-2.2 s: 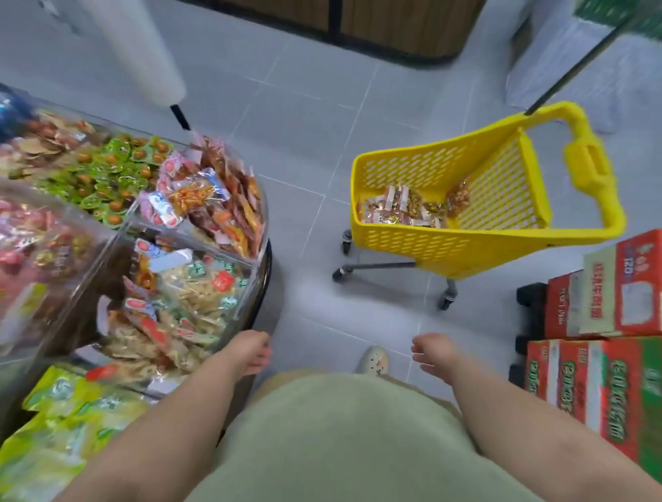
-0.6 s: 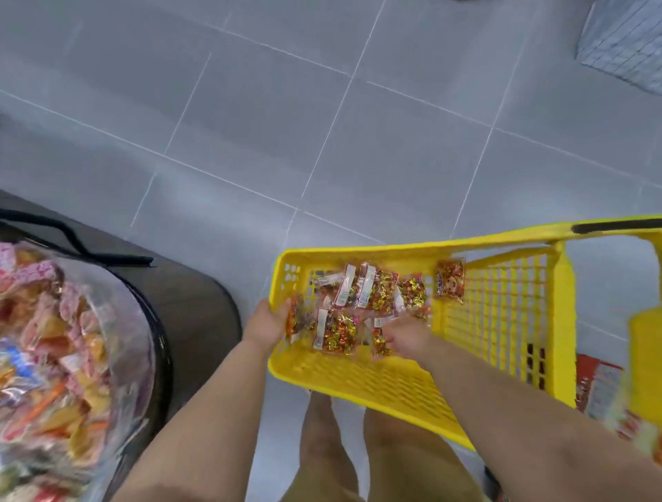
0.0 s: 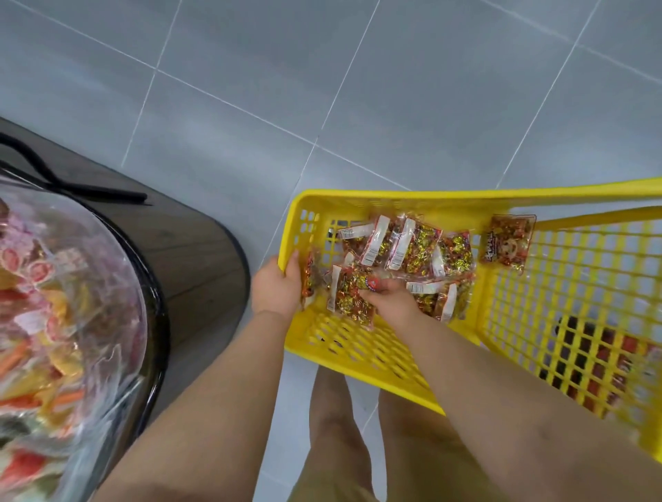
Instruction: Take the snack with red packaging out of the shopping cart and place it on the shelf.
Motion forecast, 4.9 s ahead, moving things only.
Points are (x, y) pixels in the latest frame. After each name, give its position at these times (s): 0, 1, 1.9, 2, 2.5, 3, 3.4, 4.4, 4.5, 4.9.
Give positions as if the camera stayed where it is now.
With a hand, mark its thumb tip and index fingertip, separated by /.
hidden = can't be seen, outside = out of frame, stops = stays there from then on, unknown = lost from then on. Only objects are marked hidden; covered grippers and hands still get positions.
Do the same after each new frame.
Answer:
red beef snack packet: (353, 294) (343, 281) (351, 257) (348, 254) hidden hidden hidden hidden hidden hidden
red beef snack packet: (416, 247) (420, 235) (362, 294) (356, 293) (337, 290) (283, 304) (187, 375) outside outside outside
red beef snack packet: (383, 241) (383, 241) (383, 241) (383, 241) (397, 245) (400, 263) (328, 319) outside outside outside
left hand: (291, 249)/(292, 272) (336, 275)/(332, 273) (372, 277)/(354, 259) (368, 281)/(351, 263) (347, 278)/(330, 260) (289, 296)/(278, 270) (165, 371)/(182, 338) outside outside outside
right hand: (359, 291)/(370, 285) (383, 247)/(429, 231) (371, 293)/(376, 277) (379, 274)/(383, 277) (384, 237)/(430, 232) (404, 258)/(426, 250) (333, 320)/(347, 303) outside outside outside

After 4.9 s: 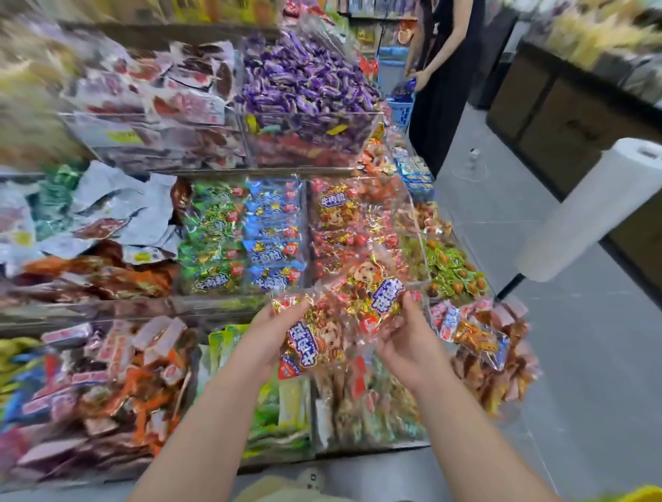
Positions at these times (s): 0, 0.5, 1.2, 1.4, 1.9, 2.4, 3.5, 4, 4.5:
red beef snack packet: (310, 332) (289, 273) (263, 248) (268, 248) (269, 248) (271, 250) (354, 209) (339, 236) (340, 236)
red beef snack packet: (370, 294) (371, 200) (338, 219) (332, 220) (333, 220) (333, 215) hidden (333, 190) (333, 190)
left hand: (309, 304)/(301, 303) (286, 244)/(281, 247) (261, 213)/(254, 225) (265, 216)/(259, 223) (268, 215)/(259, 225) (271, 214)/(259, 225) (274, 209)/(275, 216) (271, 212)/(277, 221) (281, 226)/(284, 226)
right hand: (394, 297)/(384, 301) (378, 204)/(387, 198) (334, 233)/(370, 197) (332, 217)/(350, 207) (329, 215)/(360, 199) (325, 228)/(359, 185) (361, 226)/(372, 218) (338, 244)/(360, 249) (347, 239)/(371, 239)

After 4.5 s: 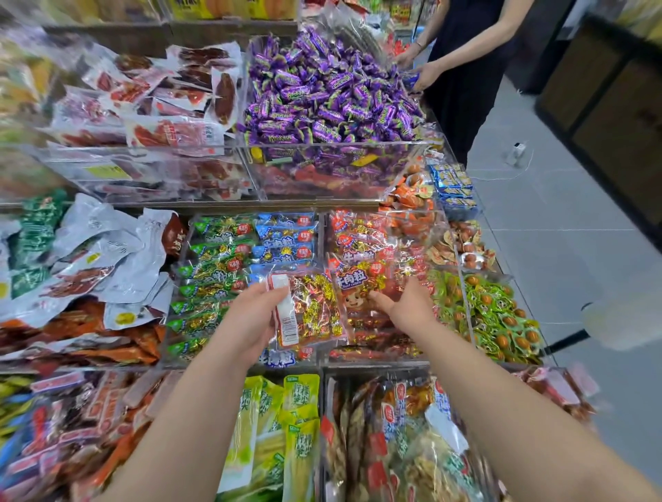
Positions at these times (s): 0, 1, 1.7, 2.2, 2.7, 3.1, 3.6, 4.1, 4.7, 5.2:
red beef snack packet: (305, 308) (359, 291) (357, 282) (352, 273) (350, 277) (354, 279) (357, 278) (358, 281) (355, 291) hidden
red beef snack packet: (362, 283) (353, 253) (353, 253) (353, 253) (353, 253) (353, 253) (353, 253) (353, 253) hidden hidden
left hand: (288, 288)/(292, 288) (337, 288)/(330, 266) (347, 300)/(293, 246) (352, 288)/(299, 245) (354, 289)/(298, 244) (348, 289)/(300, 244) (348, 307)/(300, 246) (334, 317)/(302, 246) (414, 378)/(423, 367) outside
right hand: (370, 291)/(399, 287) (391, 303)/(366, 288) (347, 296)/(386, 257) (348, 275)/(378, 244) (369, 220)/(375, 225) (377, 236)/(400, 233) (343, 295)/(371, 235) (350, 309)/(391, 235) (488, 429)/(485, 424) outside

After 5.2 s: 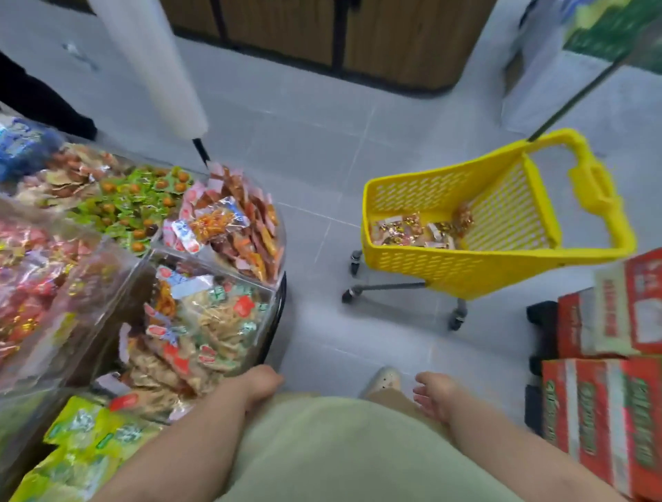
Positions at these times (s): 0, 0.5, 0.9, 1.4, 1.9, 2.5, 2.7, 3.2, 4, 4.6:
red beef snack packet: hidden hidden (392, 246) (392, 246) (392, 243) (407, 221) (426, 214) (410, 237) (417, 225) hidden
red beef snack packet: hidden hidden hidden hidden hidden hidden hidden (433, 255) (441, 226) (404, 238)
red beef snack packet: hidden hidden hidden hidden (454, 198) (454, 198) (454, 198) (454, 198) (454, 198) (434, 249)
left hand: (281, 379)/(280, 386) (378, 314)/(381, 319) (391, 260)/(395, 262) (371, 206)/(354, 204) (361, 217)/(361, 228) (376, 199)/(358, 200) (422, 199)/(406, 201) (410, 234)/(406, 230) (434, 207)/(414, 226) (406, 232)/(396, 228)
right hand: (415, 381)/(414, 385) (494, 346)/(498, 345) (492, 277)/(490, 279) (458, 222)/(453, 225) (416, 246)/(413, 249) (416, 222)/(417, 220) (437, 213)/(428, 217) (440, 241)/(457, 248) (446, 222)/(447, 218) (432, 254)/(443, 255)

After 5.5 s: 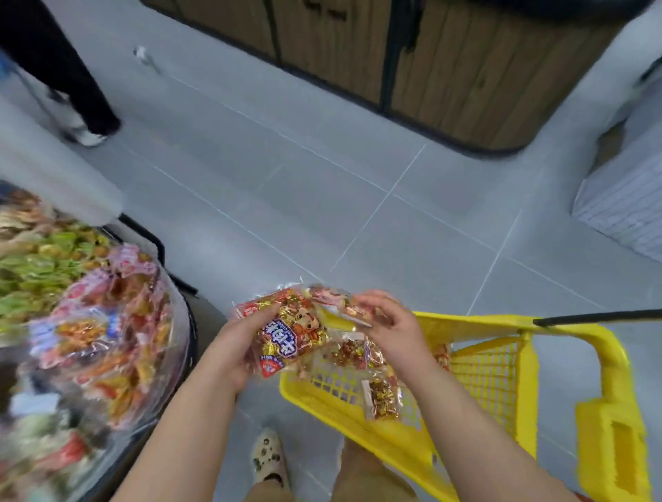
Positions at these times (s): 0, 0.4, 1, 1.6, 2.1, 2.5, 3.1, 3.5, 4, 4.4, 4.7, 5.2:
red beef snack packet: (283, 330) (20, 413) outside outside outside outside outside outside outside outside outside outside
red beef snack packet: (339, 304) (110, 346) outside outside outside outside outside stops
left hand: (279, 312)/(284, 313) (54, 355)/(68, 347) outside outside outside outside outside outside outside outside outside outside
right hand: (351, 325)/(347, 301) (192, 338)/(141, 342) outside outside outside outside outside outside outside outside outside outside

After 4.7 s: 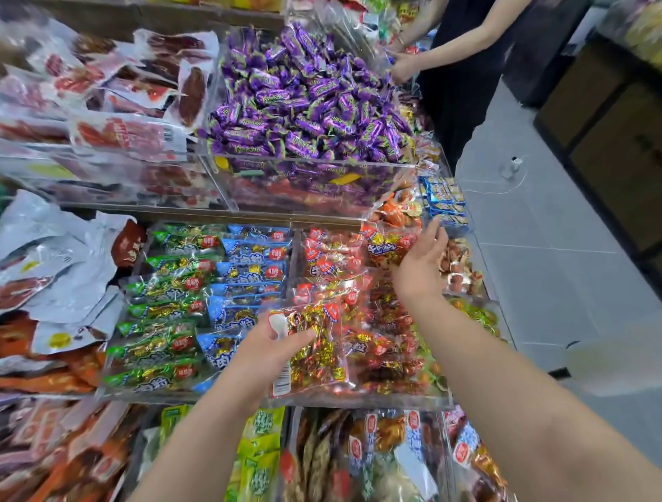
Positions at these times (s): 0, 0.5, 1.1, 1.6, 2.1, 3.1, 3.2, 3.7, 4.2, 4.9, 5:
red beef snack packet: (310, 348) (314, 350) (313, 349) (314, 348) (312, 340) (412, 273) (397, 282) (397, 240) (382, 260) (382, 266) (382, 266)
red beef snack packet: (331, 290) (331, 290) (331, 290) (331, 290) (331, 290) (331, 290) (331, 290) (333, 296) (335, 315) (337, 340) (337, 340)
left hand: (320, 323)/(299, 306) (321, 324)/(308, 313) (320, 326)/(312, 321) (314, 326)/(312, 321) (295, 333)/(299, 319) (371, 356)/(368, 305) (366, 353)/(364, 316) (325, 334)/(342, 320) (378, 304)/(362, 257) (292, 245)/(293, 252) (292, 252)/(296, 252)
right hand: (403, 252)/(436, 219) (425, 253)/(447, 223) (404, 245)/(403, 232) (391, 272)/(383, 225) (387, 261)/(384, 216) (445, 263)/(444, 268) (430, 274)/(414, 262) (443, 242)/(424, 229) (383, 284)/(389, 230) (393, 290)/(385, 222) (392, 291)/(385, 223)

